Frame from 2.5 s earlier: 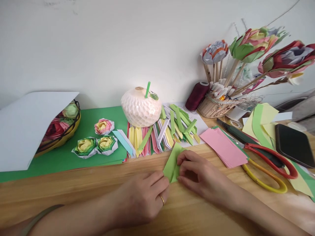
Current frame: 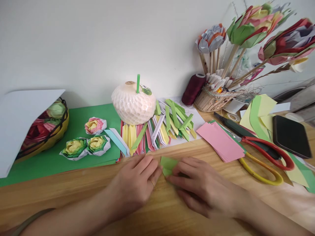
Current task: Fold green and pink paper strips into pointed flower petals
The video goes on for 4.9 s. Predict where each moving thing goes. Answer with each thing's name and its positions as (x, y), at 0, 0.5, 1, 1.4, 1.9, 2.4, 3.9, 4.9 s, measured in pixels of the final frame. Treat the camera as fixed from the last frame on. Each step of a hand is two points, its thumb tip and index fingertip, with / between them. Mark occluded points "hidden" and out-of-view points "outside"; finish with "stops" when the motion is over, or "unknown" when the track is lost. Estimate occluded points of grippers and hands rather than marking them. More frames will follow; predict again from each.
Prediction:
green paper strip: (169, 165) (172, 172) (185, 195) (185, 195) (185, 195) (185, 195) (185, 197) (173, 167)
left hand: (160, 176)/(162, 170) (160, 187)/(162, 182) (161, 188)/(170, 177) (160, 184)/(168, 175) (160, 182)/(168, 175) (160, 182)/(168, 175) (156, 180)/(168, 173) (164, 191)/(168, 186)
right hand: (180, 186)/(168, 184) (177, 191)/(173, 197) (177, 166)/(177, 169) (179, 168)/(172, 168) (181, 175)/(174, 173) (182, 175)/(175, 174) (197, 188)/(189, 196) (179, 179)/(179, 187)

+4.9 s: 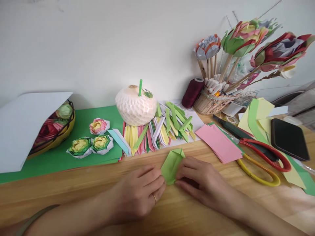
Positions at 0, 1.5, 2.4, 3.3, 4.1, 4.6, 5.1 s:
green paper strip: (172, 166) (173, 165) (181, 186) (178, 190) stops
left hand: (164, 188)/(167, 184) (166, 187)/(165, 185) (161, 178)/(167, 174) (162, 176)/(166, 172) (159, 180)/(166, 171) (160, 180)/(169, 172) (163, 178)/(167, 172)
right hand: (179, 178)/(178, 185) (183, 182)/(174, 185) (178, 163)/(177, 166) (176, 169)/(172, 172) (177, 174)/(172, 175) (176, 174)/(174, 177) (180, 173)/(167, 169)

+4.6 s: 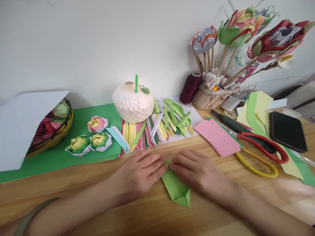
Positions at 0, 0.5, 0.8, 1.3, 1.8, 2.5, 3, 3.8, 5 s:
green paper strip: (176, 186) (176, 185) (176, 184) (171, 168) (167, 165) (167, 164) stops
left hand: (159, 174)/(167, 167) (161, 172)/(165, 167) (161, 173)/(165, 168) (156, 168)/(156, 166) (157, 168)/(156, 174) (159, 168)/(157, 174) (161, 169)/(156, 173) (156, 167)/(155, 173) (167, 171)/(164, 173)
right hand: (174, 168)/(172, 172) (179, 168)/(165, 164) (182, 167)/(169, 165) (191, 166)/(185, 169) (182, 165)/(182, 170) (181, 167)/(184, 173) (180, 163)/(183, 171) (180, 162)/(183, 170) (182, 174)/(176, 176)

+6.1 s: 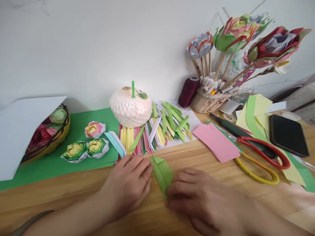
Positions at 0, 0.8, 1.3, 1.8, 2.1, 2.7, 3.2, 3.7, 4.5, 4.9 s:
left hand: (151, 175)/(154, 166) (155, 174)/(159, 171) (158, 187)/(154, 181) (152, 181)/(151, 182) (150, 174)/(151, 182) (150, 172)/(150, 180) (149, 171)/(149, 177) (151, 172)/(160, 172) (156, 177)/(156, 177) (154, 176)/(154, 181)
right hand: (188, 213)/(173, 216) (175, 178)/(171, 175) (176, 182)/(170, 172) (176, 174)/(173, 175) (175, 173)/(177, 177) (174, 169)/(178, 177) (176, 169)/(178, 176) (176, 169)/(178, 175) (187, 178)/(175, 180) (176, 174)/(169, 172)

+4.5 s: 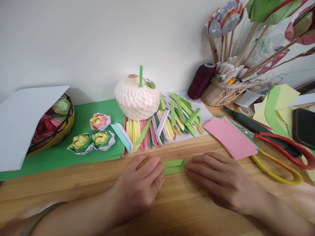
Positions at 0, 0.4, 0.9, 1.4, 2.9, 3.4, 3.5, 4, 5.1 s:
green paper strip: (173, 167) (171, 167) (170, 168) (172, 168) (174, 171) (179, 167) (187, 157) hidden hidden
left hand: (166, 173)/(165, 173) (164, 171)/(163, 177) (159, 163)/(156, 171) (160, 167)/(159, 167) (160, 166)/(160, 181) (160, 164)/(159, 177) (157, 161)/(157, 172) (163, 170)/(161, 180) (162, 173)/(162, 182)
right hand: (200, 176)/(186, 176) (187, 170)/(178, 167) (182, 163)/(183, 171) (184, 164)/(184, 167) (184, 168)/(187, 183) (199, 162)/(204, 177) (209, 152)/(212, 166) (228, 124)/(224, 120) (233, 134)/(235, 147)

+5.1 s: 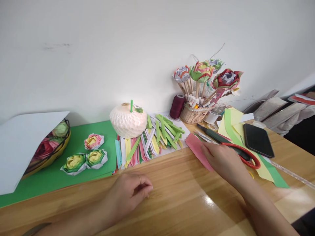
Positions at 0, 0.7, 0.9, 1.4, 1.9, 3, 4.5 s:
pink paper sheet: (198, 150) (165, 182) (164, 181) (162, 178) (159, 179) (158, 177) (157, 174)
pink paper sheet: (199, 149) (168, 184) (168, 181) (198, 144) stops
left hand: (149, 184)/(150, 193) (153, 181)/(148, 184) (150, 179)/(149, 182) (146, 176)/(142, 183) (141, 176)/(148, 183) (143, 179)/(145, 187) (142, 169)/(144, 179)
right hand: (202, 145)/(205, 156) (164, 173)/(179, 187) (166, 172)/(177, 188) (204, 141)/(199, 142) (173, 185)/(172, 181) (171, 173)/(176, 180) (169, 165)/(173, 174)

